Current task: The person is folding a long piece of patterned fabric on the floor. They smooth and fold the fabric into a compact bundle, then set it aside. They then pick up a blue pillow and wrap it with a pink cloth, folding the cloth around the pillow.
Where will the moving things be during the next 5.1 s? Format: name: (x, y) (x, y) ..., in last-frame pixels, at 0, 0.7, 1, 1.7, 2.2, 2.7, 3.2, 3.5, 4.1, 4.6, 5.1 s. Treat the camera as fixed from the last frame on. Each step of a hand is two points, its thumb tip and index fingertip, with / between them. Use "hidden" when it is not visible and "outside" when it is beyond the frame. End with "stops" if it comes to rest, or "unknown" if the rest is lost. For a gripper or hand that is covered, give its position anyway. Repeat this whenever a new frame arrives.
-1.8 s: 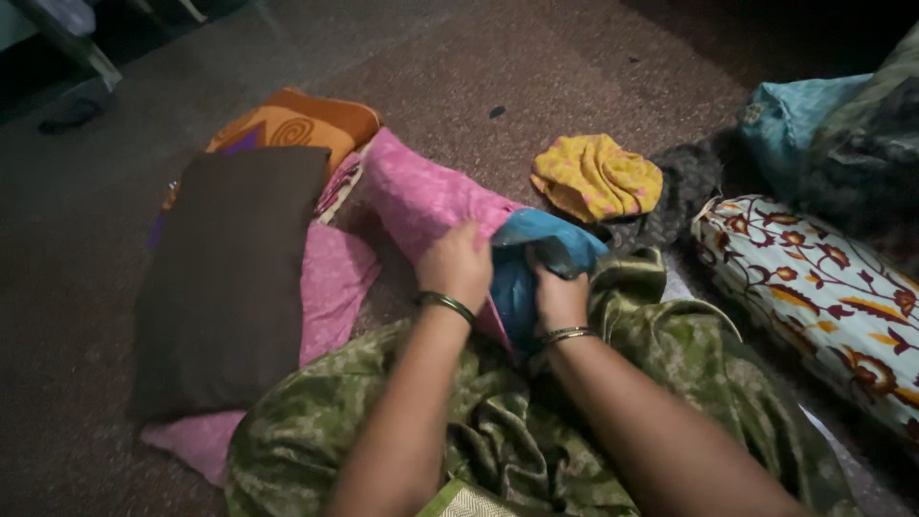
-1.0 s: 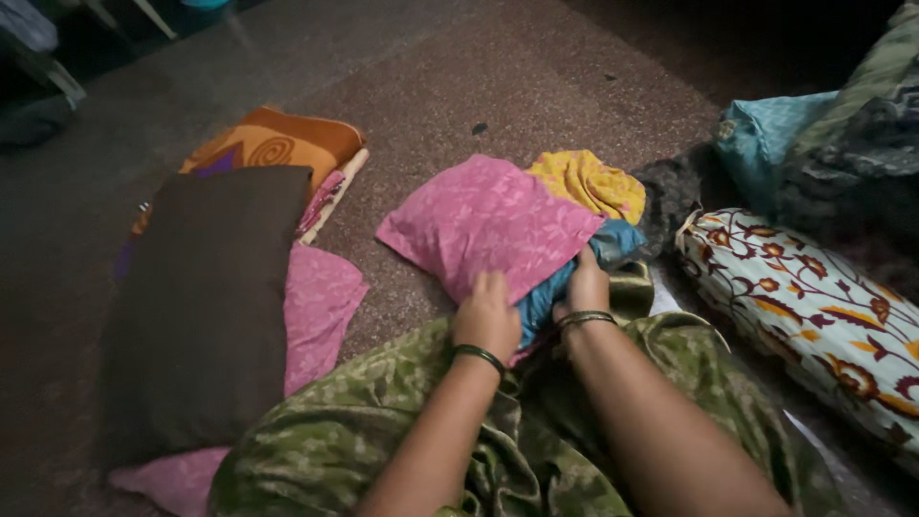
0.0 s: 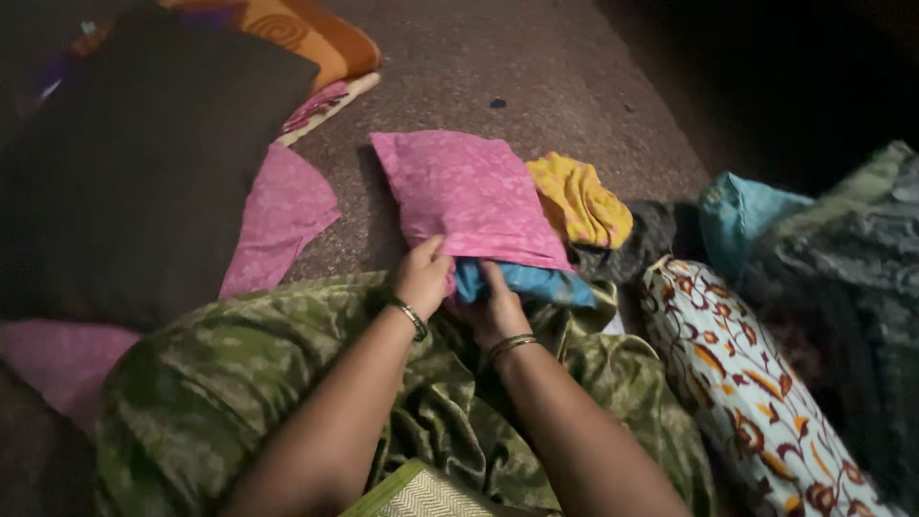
pink floral pillowcase: (467, 198) (463, 214) (474, 236) (434, 193) (361, 207) (355, 216) (421, 228) (460, 207) (466, 218) stops
small blue pillow: (528, 283) (557, 282) (586, 284) (513, 228) (436, 313) (476, 299) hidden hidden hidden (500, 302) hidden
left hand: (453, 255)/(457, 249) (496, 322)/(475, 329) (512, 358)/(490, 360) (464, 267)/(408, 216) (436, 283)/(400, 244) (457, 273)/(452, 271) (552, 299)/(544, 292) (558, 288)/(552, 262) (552, 302)/(547, 303) (477, 299)/(472, 274) (490, 319)/(495, 308)
right hand: (493, 260)/(469, 260) (504, 244)/(471, 241) (495, 235)/(470, 224) (473, 263)/(478, 225) (415, 335)/(406, 304) (432, 302)/(422, 292) (478, 299)/(456, 294) (506, 266)/(484, 256) (514, 258)/(487, 251) (526, 252)/(504, 245) (527, 247)/(495, 241)

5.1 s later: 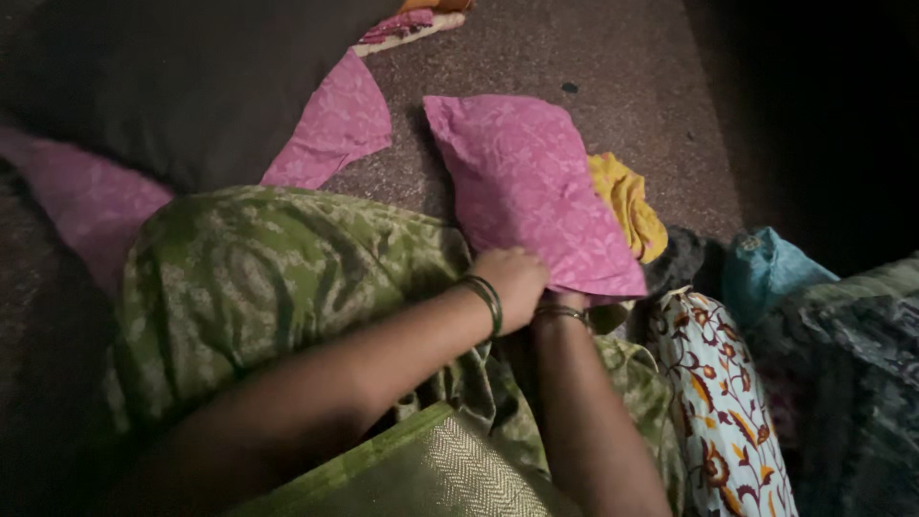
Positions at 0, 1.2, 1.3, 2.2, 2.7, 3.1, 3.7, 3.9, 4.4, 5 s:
pink floral pillowcase: (528, 194) (532, 143) (531, 142) (517, 150) (525, 162) (519, 172) (509, 185) (510, 194) (516, 205) (760, 250)
small blue pillow: hidden hidden (506, 219) (545, 235) (570, 245) (569, 251) (544, 272) (531, 277) (575, 307) (758, 326)
left hand: (525, 291)/(532, 282) (485, 193)/(469, 172) (480, 188)/(470, 170) (503, 254)/(498, 246) (502, 194)/(458, 177) (492, 172)/(445, 182) (498, 184)/(487, 193) (494, 177)/(491, 184) (524, 196)/(526, 157) outside
right hand: (577, 237)/(545, 222) (533, 196)/(508, 191) (531, 197)/(509, 192) (591, 228)/(587, 237) (581, 203)/(593, 198) (589, 201)/(596, 218) (577, 199)/(578, 210) (577, 197)/(565, 194) (616, 198)/(594, 184) (826, 272)/(798, 226)

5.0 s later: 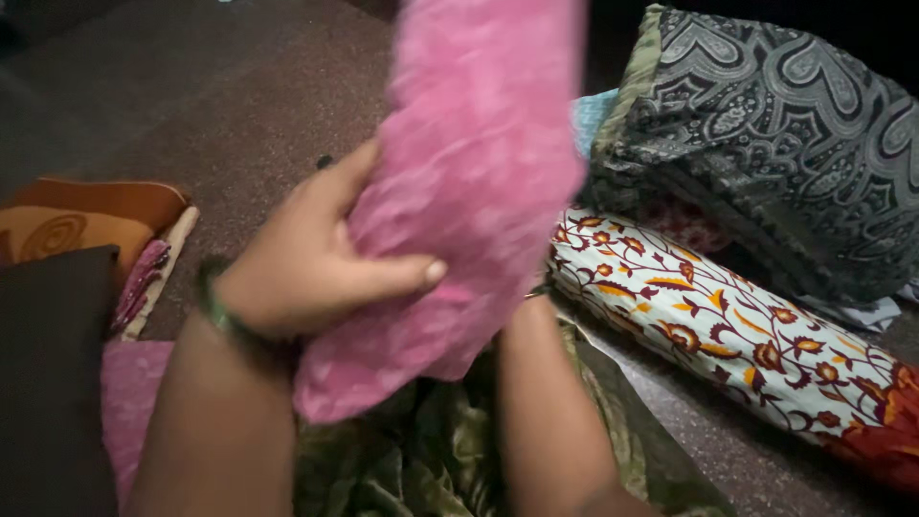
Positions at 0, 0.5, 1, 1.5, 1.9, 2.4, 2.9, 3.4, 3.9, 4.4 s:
pink floral pillowcase: (467, 194) (750, 158) (679, 237) stops
small blue pillow: (527, 249) (632, 141) (635, 172) hidden hidden hidden hidden hidden hidden hidden
dark grey pillow: (52, 385) (52, 385) (52, 385) outside outside (127, 387) (187, 370) stops
yellow patterned cloth: (405, 212) (405, 212) (405, 212) (405, 223) (343, 252) (386, 236) (375, 211) (359, 292) (377, 308) (392, 279)
left hand: (437, 265)/(436, 140) (518, 160)/(507, 167) (350, 273)/(342, 280) (69, 395)/outside (14, 397)/(9, 395) (272, 311)/(276, 308) (338, 323)/(311, 312) (316, 317)/(322, 322) (363, 360)/(351, 323) (342, 360)/(344, 342)
right hand: (514, 170)/(472, 148) (769, 233)/(751, 203) (546, 184)/(537, 180) (430, 247)/(439, 238) (371, 266)/(368, 237) (417, 232)/(421, 210) (409, 197)/(406, 181) (395, 258)/(400, 230) (378, 328)/(372, 290) (426, 244)/(431, 238)

